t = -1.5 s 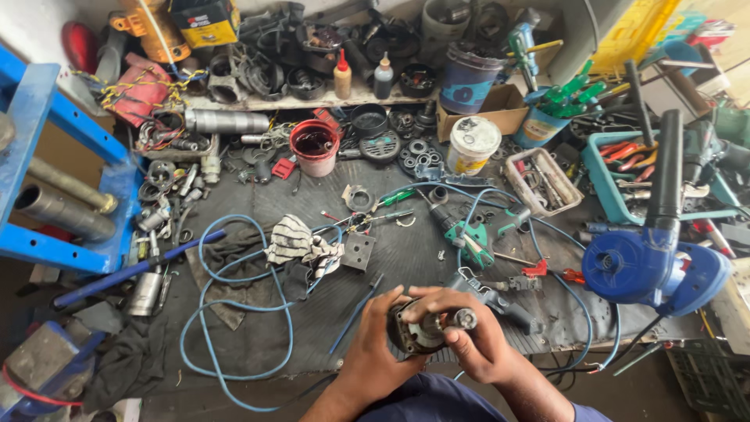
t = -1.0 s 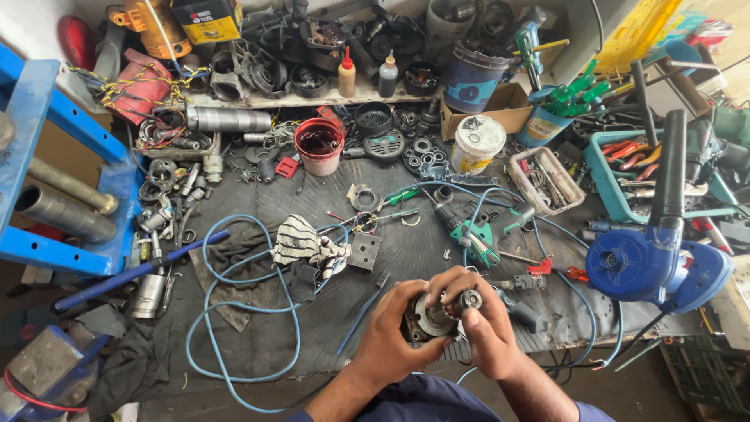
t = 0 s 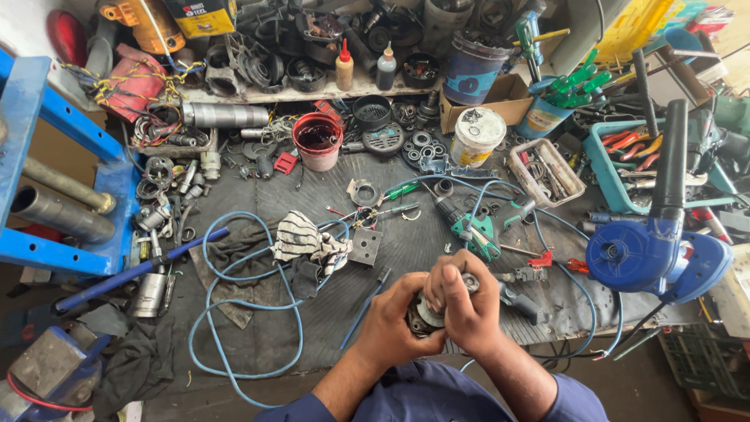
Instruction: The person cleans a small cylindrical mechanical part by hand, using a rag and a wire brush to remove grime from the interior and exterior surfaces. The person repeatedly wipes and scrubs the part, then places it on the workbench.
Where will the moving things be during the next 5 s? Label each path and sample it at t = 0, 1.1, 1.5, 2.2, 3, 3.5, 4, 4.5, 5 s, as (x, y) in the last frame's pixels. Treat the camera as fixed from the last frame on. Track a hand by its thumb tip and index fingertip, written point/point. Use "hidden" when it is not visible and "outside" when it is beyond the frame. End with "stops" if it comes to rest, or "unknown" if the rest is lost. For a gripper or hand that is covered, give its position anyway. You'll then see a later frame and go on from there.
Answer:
grey metal gearbox housing: (424, 316) (426, 315) (416, 314) (415, 331) (421, 332) (438, 323) (447, 301) (426, 287) (420, 286)
motor armature with fan: (451, 295) (448, 294) (432, 295) (416, 331) (418, 350) (445, 335) (462, 293) (448, 246) (439, 244)
left hand: (444, 327)/(431, 284) (449, 332)/(433, 285) (440, 334)/(416, 282) (418, 361)/(411, 295) (440, 347)/(409, 306) (444, 347)/(424, 299) (454, 326)/(421, 271) (448, 329)/(399, 260) (438, 317)/(395, 258)
right hand: (449, 272)/(449, 287) (454, 264)/(452, 286) (457, 319)/(448, 270) (412, 367)/(418, 296) (427, 368)/(421, 305) (440, 354)/(432, 297) (457, 339)/(440, 277) (431, 292)/(441, 259) (425, 293)/(437, 259)

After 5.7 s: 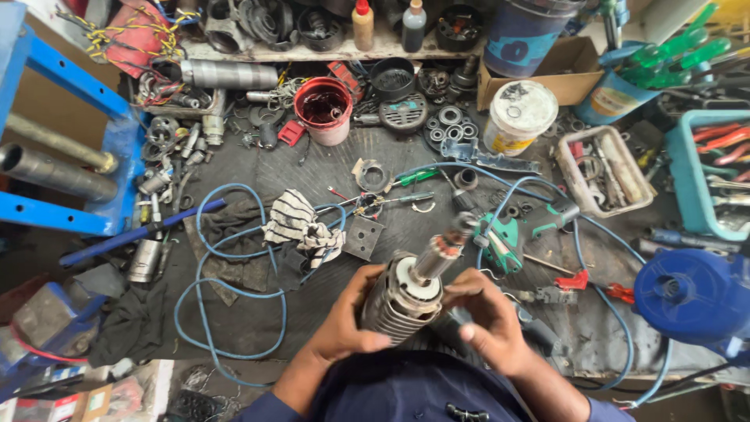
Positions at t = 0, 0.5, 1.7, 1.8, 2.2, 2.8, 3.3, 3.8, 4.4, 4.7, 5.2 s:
grey metal gearbox housing: (396, 305) (411, 343) (426, 287) (425, 281) (419, 288) (412, 278) (409, 274) (405, 261) (394, 267) (401, 265) (419, 275)
motor armature with fan: (434, 260) (493, 338) (436, 282) (424, 278) (410, 289) (393, 276) (394, 269) (393, 267) (391, 264) (390, 262) (416, 272)
blue electric blower: (695, 294) (695, 294) (695, 294) (695, 294) (695, 294) outside outside outside outside outside outside
left hand: (385, 340)/(391, 269) (383, 342)/(426, 303) (435, 319)/(427, 255) (430, 313)/(423, 256) (424, 315)/(415, 256) (417, 309)/(411, 245) (418, 260)/(433, 234) (410, 253)/(415, 238) (395, 252)/(397, 231) (411, 249)/(410, 212) (427, 306)/(412, 245)
right hand: (455, 330)/(440, 283) (495, 361)/(441, 327) (466, 306)/(455, 223) (525, 267)/(539, 204) outside outside outside outside outside (725, 282)/outside outside

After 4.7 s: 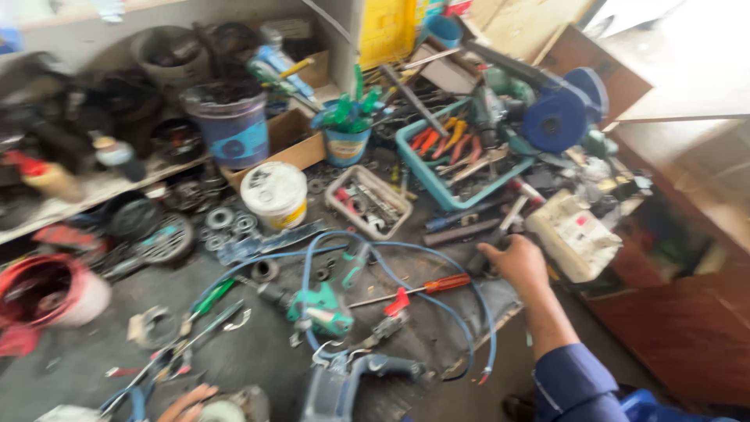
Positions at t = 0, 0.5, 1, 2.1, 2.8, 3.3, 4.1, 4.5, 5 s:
grey metal gearbox housing: (234, 407) outside outside outside outside outside outside outside outside
motor armature with fan: (219, 414) outside outside outside outside outside outside outside outside
red-tipped mallet: (505, 224) (517, 238) (195, 384) outside outside outside outside outside outside
left hand: (236, 382)/(217, 342) outside/(187, 421) outside outside outside outside outside outside outside
right hand: (477, 244)/(504, 249) (519, 229)/(509, 226) (286, 376)/(262, 341) outside outside outside outside outside outside

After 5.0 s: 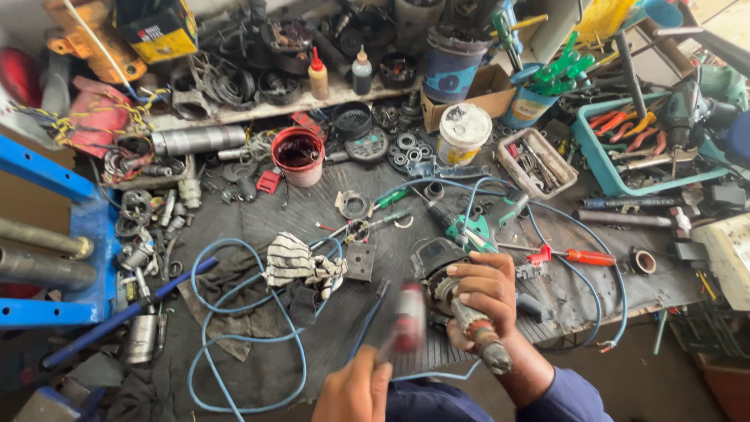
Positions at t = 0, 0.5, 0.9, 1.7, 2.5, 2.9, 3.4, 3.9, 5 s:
grey metal gearbox housing: (438, 267) (438, 259) (427, 291) (422, 272) (423, 291) (460, 253) (464, 244) (460, 249) (392, 279)
motor armature with fan: (472, 321) (461, 291) (470, 256) (444, 248) (451, 267) (506, 295) (510, 296) (507, 302) (505, 240)
red-tipped mallet: (393, 340) (368, 333) (360, 329) (379, 269) (390, 283) (418, 358) (433, 408) (428, 331) (314, 332)
left hand: (379, 362)/(373, 350) (369, 355)/(364, 346) (382, 356)/(370, 353) (415, 290)/(394, 274) (412, 301)/(400, 280) (398, 370)/(397, 349) (406, 367)/(403, 354) (405, 356)/(401, 342) (326, 350)/(323, 338)
right hand: (443, 329)/(463, 294) (445, 299)/(460, 272) (472, 256)/(471, 248) (437, 243)/(459, 235) (460, 266)/(449, 253) (498, 325)/(505, 271) (481, 308)/(509, 273) (486, 311)/(503, 275) (536, 230)/(503, 224)

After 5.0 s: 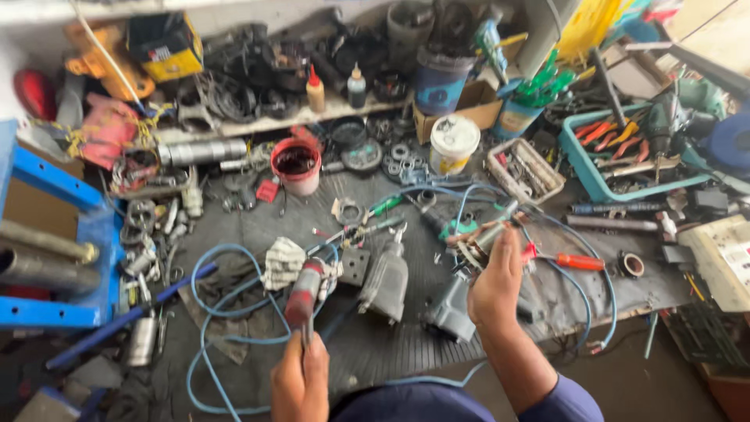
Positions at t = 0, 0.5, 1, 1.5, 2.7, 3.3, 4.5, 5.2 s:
grey metal gearbox housing: (384, 281) (384, 281) (384, 281) (384, 298) (401, 335) (408, 335) (413, 324) (411, 324)
motor armature with fan: (487, 237) (446, 278) (442, 261) (416, 248) stops
red-tipped mallet: (306, 322) (320, 332) (358, 293) stops
dark grey rag: (298, 306) (298, 306) (298, 306) (298, 306) (298, 306) (298, 306) (303, 306) (277, 322)
black-and-white striped cloth: (289, 265) (289, 265) (289, 265) (289, 265) (289, 265) (289, 265) (289, 265) (323, 280)
left hand: (319, 347)/(318, 337) (312, 362)/(302, 345) (362, 350)/(340, 323) (405, 325)/(350, 295) (400, 373)/(386, 329) (406, 370)/(409, 330) (309, 302)/(304, 293) (247, 319)/(236, 319)
right hand: (515, 226)/(486, 223) (464, 258)/(439, 271) (443, 248)/(435, 254) (417, 300)/(386, 271) (393, 367)/(406, 297) (402, 364)/(409, 299) (408, 362)/(401, 290) (404, 362)/(403, 288)

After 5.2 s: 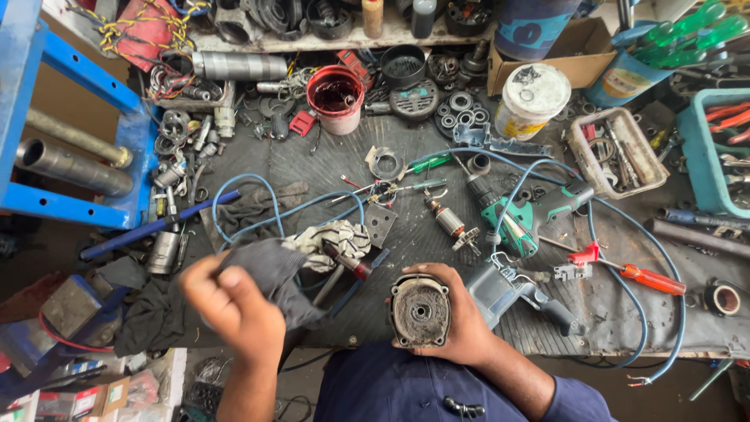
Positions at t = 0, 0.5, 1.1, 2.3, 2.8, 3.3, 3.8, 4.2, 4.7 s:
dark grey rag: (270, 278) (335, 263) (335, 263) (335, 263) (325, 272) (287, 230) (173, 278) (149, 261) (264, 246)
black-and-white striped cloth: (328, 243) (317, 243) (317, 243) (317, 243) (317, 243) (316, 264) (280, 258) stops
left hand: (233, 271)/(226, 266) (385, 324)/(380, 296) (410, 346)/(415, 334) (394, 348)/(391, 315) (312, 280)/(314, 261) (270, 249)/(265, 237) (150, 247)/(148, 238) (106, 259)/(105, 247) (274, 272)/(250, 232)

